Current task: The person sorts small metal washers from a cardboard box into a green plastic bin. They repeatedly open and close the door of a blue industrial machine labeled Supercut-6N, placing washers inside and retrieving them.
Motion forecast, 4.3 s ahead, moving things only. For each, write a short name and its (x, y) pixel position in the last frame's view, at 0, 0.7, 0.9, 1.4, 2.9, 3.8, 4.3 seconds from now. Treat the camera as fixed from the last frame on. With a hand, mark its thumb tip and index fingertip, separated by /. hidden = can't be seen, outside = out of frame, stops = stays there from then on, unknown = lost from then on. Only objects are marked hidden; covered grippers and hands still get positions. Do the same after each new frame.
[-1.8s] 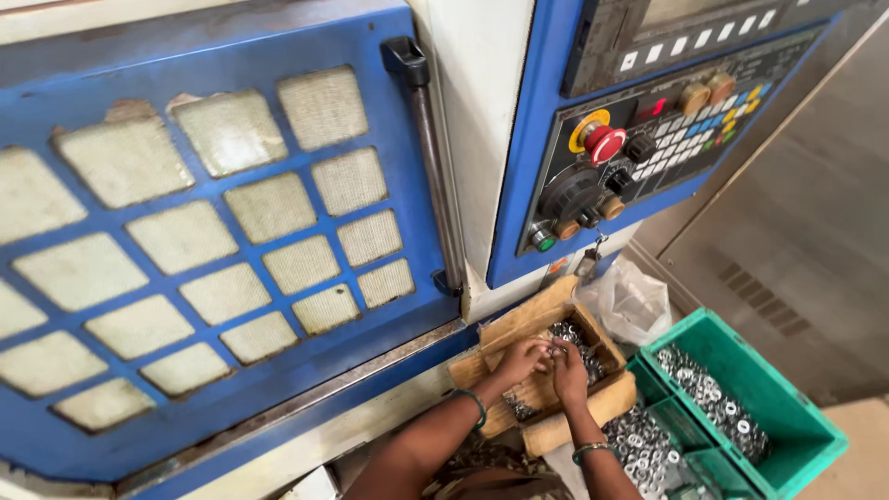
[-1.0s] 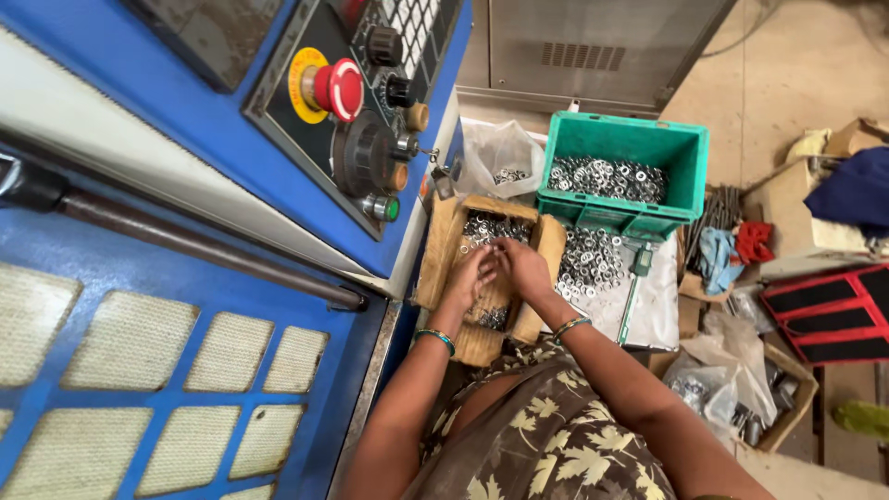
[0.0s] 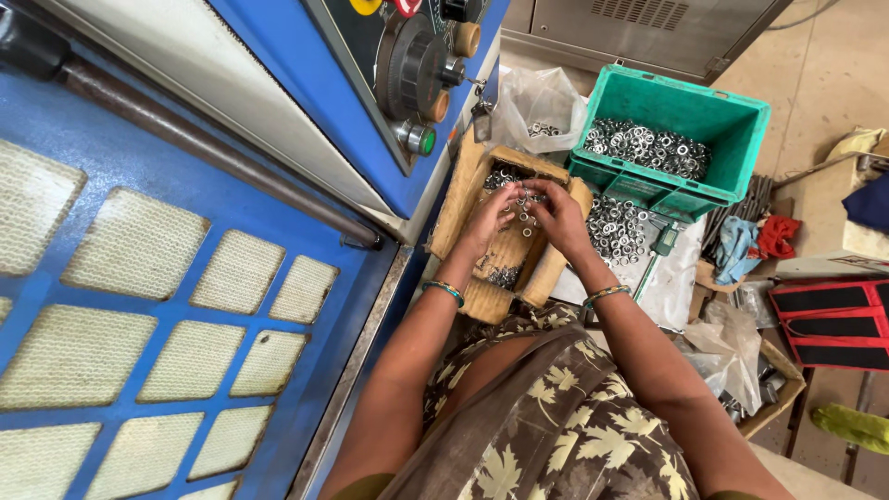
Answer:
left hand: (506, 187)/(520, 185) (513, 189)/(526, 185) (512, 187)/(527, 186) (518, 190)/(533, 191) (497, 251)/(503, 224) (506, 240)/(505, 242) (490, 261)/(484, 252)
right hand: (529, 207)/(527, 186) (534, 194)/(532, 194) (537, 202)/(535, 188) (537, 200)/(537, 199) (520, 253)/(521, 233) (531, 258)/(533, 249) (507, 235)/(505, 217)

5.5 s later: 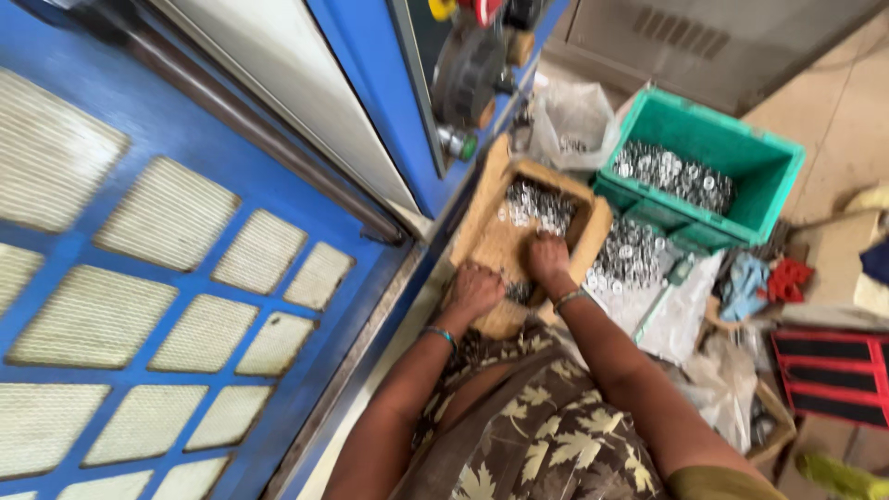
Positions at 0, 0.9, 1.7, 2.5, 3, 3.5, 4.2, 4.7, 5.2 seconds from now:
left hand: (502, 283)/(493, 284) (498, 280)/(493, 271) (516, 257)/(510, 256) (517, 255)/(518, 254) (514, 255)/(513, 253) (503, 258)/(497, 248) (504, 275)/(503, 270) stops
right hand: (532, 251)/(535, 250) (504, 259)/(505, 252) (506, 269)/(503, 252) (510, 266)/(509, 250) (513, 263)/(511, 245) (512, 269)/(510, 253) (512, 265)/(511, 249) (511, 273)/(509, 255) (509, 275)/(509, 258)

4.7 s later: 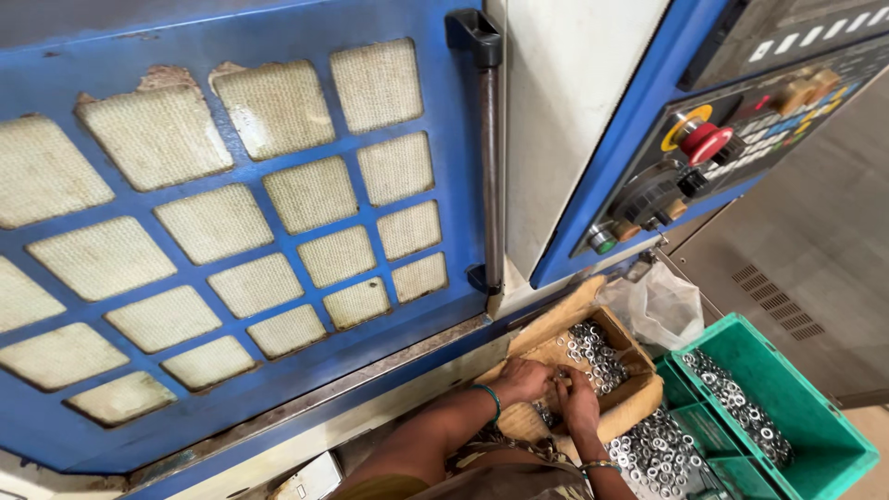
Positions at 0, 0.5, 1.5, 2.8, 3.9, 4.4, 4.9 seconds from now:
left hand: (547, 385)/(550, 377) (547, 387)/(549, 383) (567, 380)/(568, 374) stops

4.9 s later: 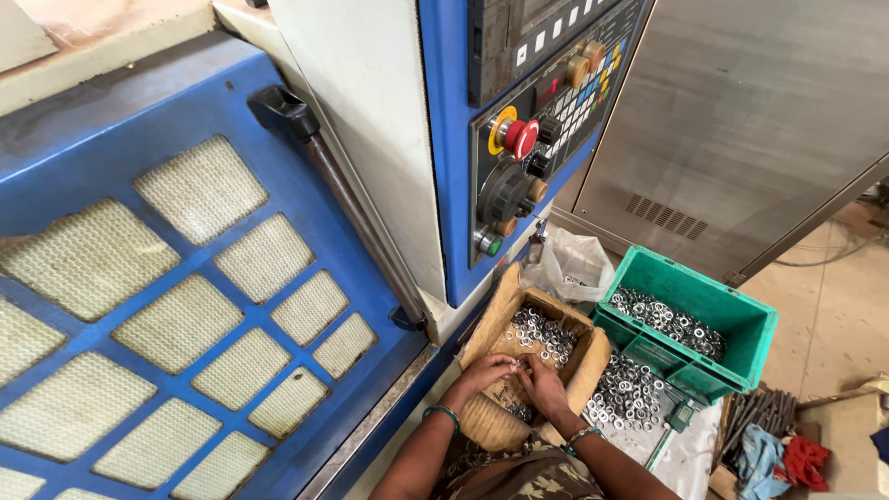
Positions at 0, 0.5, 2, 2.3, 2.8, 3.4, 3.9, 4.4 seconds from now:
small metal washer: (520, 364) (520, 365) (471, 301) (396, 321) (295, 293) (292, 279) (289, 282) (294, 287)
left hand: (518, 367)/(520, 363) (518, 364)/(523, 362) (362, 348)/(375, 319) (321, 358)/(307, 338) (173, 358)/(123, 329) (185, 358)/(130, 342) (182, 367)/(128, 360) (186, 377)/(137, 373)
right hand: (518, 371)/(521, 357) (517, 368)/(519, 356) (482, 301)/(464, 305) (395, 333)/(392, 318) (299, 302)/(296, 284) (287, 284)/(288, 268) (285, 288)/(289, 273) (292, 294)/(293, 278)

